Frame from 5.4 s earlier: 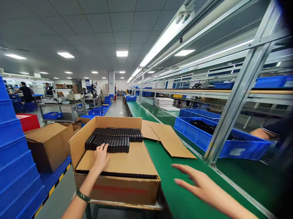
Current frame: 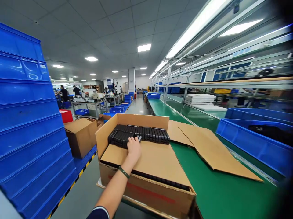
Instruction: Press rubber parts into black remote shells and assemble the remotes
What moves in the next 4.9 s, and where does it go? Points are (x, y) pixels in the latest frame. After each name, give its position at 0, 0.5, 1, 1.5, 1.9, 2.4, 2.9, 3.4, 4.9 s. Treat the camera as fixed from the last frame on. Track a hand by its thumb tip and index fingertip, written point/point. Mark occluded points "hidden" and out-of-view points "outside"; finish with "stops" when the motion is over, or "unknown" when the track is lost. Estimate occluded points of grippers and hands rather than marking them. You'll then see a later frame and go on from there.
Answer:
black remote shell: (136, 140) (193, 190) hidden hidden hidden hidden hidden hidden hidden
black remote shell: (139, 139) (210, 208) hidden hidden hidden hidden hidden hidden hidden
left hand: (139, 144)/(136, 141) (178, 195)/(187, 186) unknown

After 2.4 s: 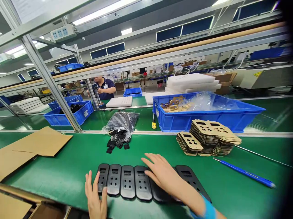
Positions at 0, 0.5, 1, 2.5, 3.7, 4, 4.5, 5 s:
black rubber button pad: hidden (121, 155) (93, 177) (96, 182) hidden hidden hidden hidden
black rubber button pad: hidden hidden (116, 146) (107, 156) (111, 182) stops
black rubber button pad: hidden hidden hidden hidden (126, 155) (126, 184) stops
black rubber button pad: hidden hidden hidden hidden (122, 159) (122, 159) (122, 159) (129, 161)
left hand: (103, 186)/(99, 172) (97, 186)/(97, 177) (92, 180)/(93, 177) (97, 178)/(100, 172) (109, 178)/(113, 173) (113, 183)/(118, 177) (110, 185)/(118, 183) (109, 184)/(114, 174)
right hand: (149, 171)/(143, 162) (119, 155)/(122, 158) (116, 151)/(116, 149) (106, 161)/(107, 161) (125, 154)/(126, 154) (126, 176)/(124, 179) (126, 177)/(123, 177) (129, 159)/(129, 161)

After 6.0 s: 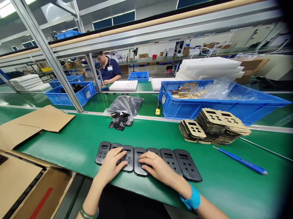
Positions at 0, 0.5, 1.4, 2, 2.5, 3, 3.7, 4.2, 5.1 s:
black rubber button pad: hidden hidden (135, 144) (142, 156) (152, 161) (154, 166) (157, 166) (160, 163) (156, 164)
black rubber button pad: hidden hidden (143, 150) (157, 164) (170, 165) stops
left hand: (125, 161)/(127, 151) (120, 129)/(119, 124) (139, 146)/(134, 140) (146, 158)/(141, 149) (154, 161)/(155, 160) (150, 167)/(154, 163) (155, 163)/(162, 162) (162, 155)/(166, 154) (145, 142)/(147, 139)
right hand: (142, 165)/(137, 164) (148, 159)/(143, 161) (150, 150)/(146, 148) (166, 166)/(161, 160) (179, 160)/(176, 164) (178, 169)/(171, 163) (177, 167)/(171, 163) (180, 166)/(175, 163) (188, 166)/(181, 163)

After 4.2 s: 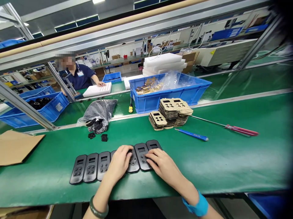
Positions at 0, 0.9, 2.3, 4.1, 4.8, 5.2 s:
black remote shell: (78, 169) (78, 169) (78, 169) (78, 169) (47, 182) (53, 179)
black remote shell: (91, 167) (91, 167) (91, 167) (91, 167) (64, 177) (66, 175)
black remote shell: (103, 165) (103, 165) (103, 165) (103, 165) (103, 165) (76, 171)
black remote shell: (114, 156) (114, 156) (114, 156) (114, 156) (114, 156) (90, 171)
black remote shell: (155, 148) (155, 148) (155, 148) (155, 155) (128, 156) (128, 156)
black rubber button pad: (133, 161) (106, 167) stops
left hand: (131, 154)/(135, 151) (118, 145)/(119, 141) (104, 174)/(99, 161) (103, 175)/(99, 162) (67, 184)/(64, 172) (92, 176)/(92, 165)
right hand: (149, 159)/(145, 157) (153, 157)/(149, 156) (128, 152)/(128, 155) (158, 164)/(156, 152) (145, 138)/(142, 131) (161, 128)/(157, 124)

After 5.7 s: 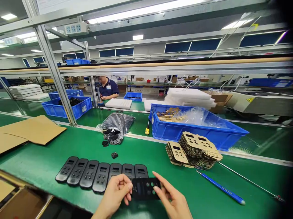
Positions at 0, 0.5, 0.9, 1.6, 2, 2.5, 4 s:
black remote shell: (141, 173) (141, 173) (146, 178) (145, 194) (143, 202) (141, 203) (142, 205)
black rubber button pad: (143, 181) (143, 181) (143, 181) (142, 198) hidden hidden hidden
black remote faceplate: (146, 189) (163, 195) (189, 186) (171, 202) (144, 201) (142, 203) (142, 204)
tan backing paper: (168, 166) (151, 192) (131, 142) stops
left hand: (135, 184)/(131, 188) (142, 185)/(137, 191) (148, 189)/(142, 157) (129, 181)/(135, 172) (132, 191)/(132, 177) (133, 192)/(132, 178) (143, 208)/(136, 182)
right hand: (153, 189)/(151, 173) (169, 210)/(157, 179) (204, 187)/(189, 175) (172, 185)/(159, 173) (150, 188)/(147, 175) (146, 190)/(142, 176) (146, 190)/(144, 181)

